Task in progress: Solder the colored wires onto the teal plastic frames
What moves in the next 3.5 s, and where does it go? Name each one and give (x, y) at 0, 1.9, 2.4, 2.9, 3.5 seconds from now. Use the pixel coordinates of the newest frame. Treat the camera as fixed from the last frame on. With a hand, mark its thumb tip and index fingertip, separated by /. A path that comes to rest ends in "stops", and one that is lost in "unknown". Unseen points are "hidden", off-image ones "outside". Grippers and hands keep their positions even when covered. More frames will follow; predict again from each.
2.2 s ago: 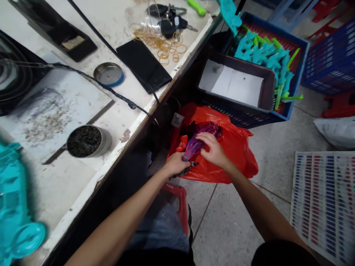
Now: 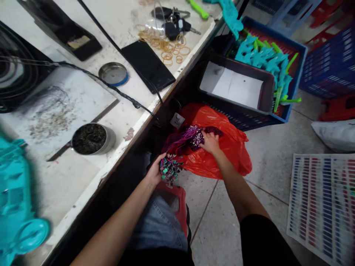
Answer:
bundle of purple wires: (179, 144) (208, 166) (195, 166) (192, 156) (188, 149)
left hand: (167, 154)/(169, 157) (188, 188)/(189, 184) (183, 201)/(184, 196) (200, 147)/(197, 149) (194, 133)/(193, 136)

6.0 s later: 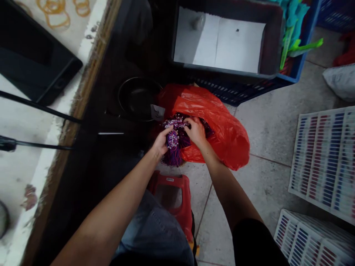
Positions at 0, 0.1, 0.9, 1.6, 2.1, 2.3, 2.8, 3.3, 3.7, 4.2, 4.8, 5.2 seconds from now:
bundle of purple wires: (174, 144) (173, 144) (193, 149) (187, 146) (187, 149) (187, 149) (183, 151) stops
right hand: (186, 126)/(184, 121) (186, 127)/(184, 125) (201, 136)/(205, 131) (194, 135)/(202, 128) (194, 136)/(194, 136) (190, 138)/(191, 138) (192, 140)/(193, 140) (190, 143)/(191, 142) (189, 141)/(191, 140) (192, 142)/(191, 141) (191, 140)/(192, 139) (191, 138)/(192, 137)

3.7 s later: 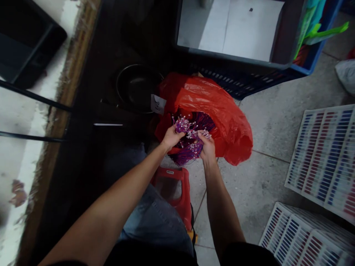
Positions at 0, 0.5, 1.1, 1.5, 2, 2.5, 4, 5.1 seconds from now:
left hand: (187, 131)/(185, 127) (192, 129)/(189, 129) (192, 132)/(190, 130) (192, 134)/(189, 129) (190, 125)/(188, 124) (189, 131)/(187, 125) (191, 134)/(191, 128) (189, 136)/(189, 120)
right hand: (193, 135)/(194, 134) (195, 137)/(195, 135) (195, 134)/(196, 133) (195, 132)/(196, 131) (190, 132)/(193, 130) (198, 129)/(194, 131) (199, 131)/(197, 131) (198, 132)/(195, 132)

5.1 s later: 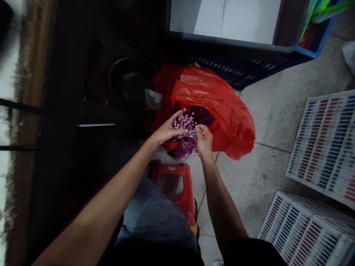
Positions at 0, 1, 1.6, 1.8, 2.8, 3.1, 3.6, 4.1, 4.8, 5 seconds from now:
left hand: (188, 131)/(187, 114) (188, 127)/(188, 130) (185, 129)/(185, 131) (185, 128)/(186, 130) (182, 114)/(182, 116) (179, 123)/(177, 108) (189, 124)/(184, 106) (188, 120)/(181, 105) (190, 124)/(181, 109) (192, 126)/(184, 110)
right hand: (197, 126)/(194, 126) (193, 125)/(191, 126) (189, 127)/(187, 128) (189, 127)/(187, 127) (196, 129)/(194, 129) (200, 129)/(199, 130) (207, 128)/(205, 127) (198, 134)/(200, 135) (194, 140)/(197, 128) (192, 140)/(194, 133)

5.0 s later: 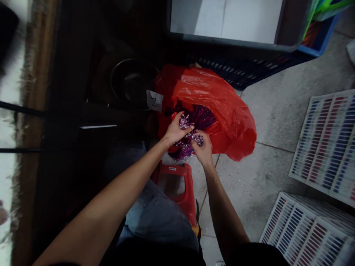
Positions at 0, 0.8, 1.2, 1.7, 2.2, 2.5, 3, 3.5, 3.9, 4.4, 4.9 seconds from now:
bundle of purple wires: (186, 147) (185, 147) (186, 147) (181, 147) (183, 145) (184, 145) (180, 147) (181, 147) (180, 148) stops
left hand: (192, 127)/(184, 111) (190, 131)/(182, 114) (187, 134)/(179, 108) (179, 120)/(183, 122) (181, 121)/(181, 122) (181, 120)/(181, 121) (181, 126)/(179, 121) (182, 125)/(180, 131) (184, 134)/(186, 130) (182, 137)/(185, 127) (186, 134)/(183, 136)
right hand: (193, 140)/(194, 134) (195, 140)/(193, 138) (196, 139)/(195, 136) (186, 136)/(186, 132) (191, 133)/(189, 132) (194, 133)/(192, 131) (184, 136)/(182, 134) (187, 140)/(187, 128) (186, 138)/(187, 131) (185, 135)/(184, 134) (185, 136)/(183, 135)

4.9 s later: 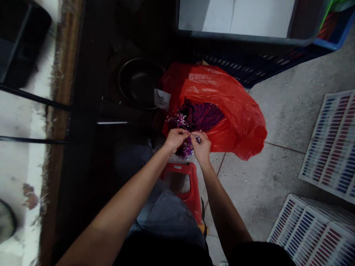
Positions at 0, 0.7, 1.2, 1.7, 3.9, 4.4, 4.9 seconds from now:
bundle of purple wires: (186, 148) (186, 149) (186, 149) (187, 148) outside hidden hidden
left hand: (193, 133)/(190, 134) (189, 134)/(190, 135) (191, 135)/(190, 136) (190, 132)/(193, 132) outside unknown
right hand: (192, 135)/(190, 134) (194, 136)/(190, 135) (193, 137)/(190, 136) (196, 134)/(193, 133) outside unknown

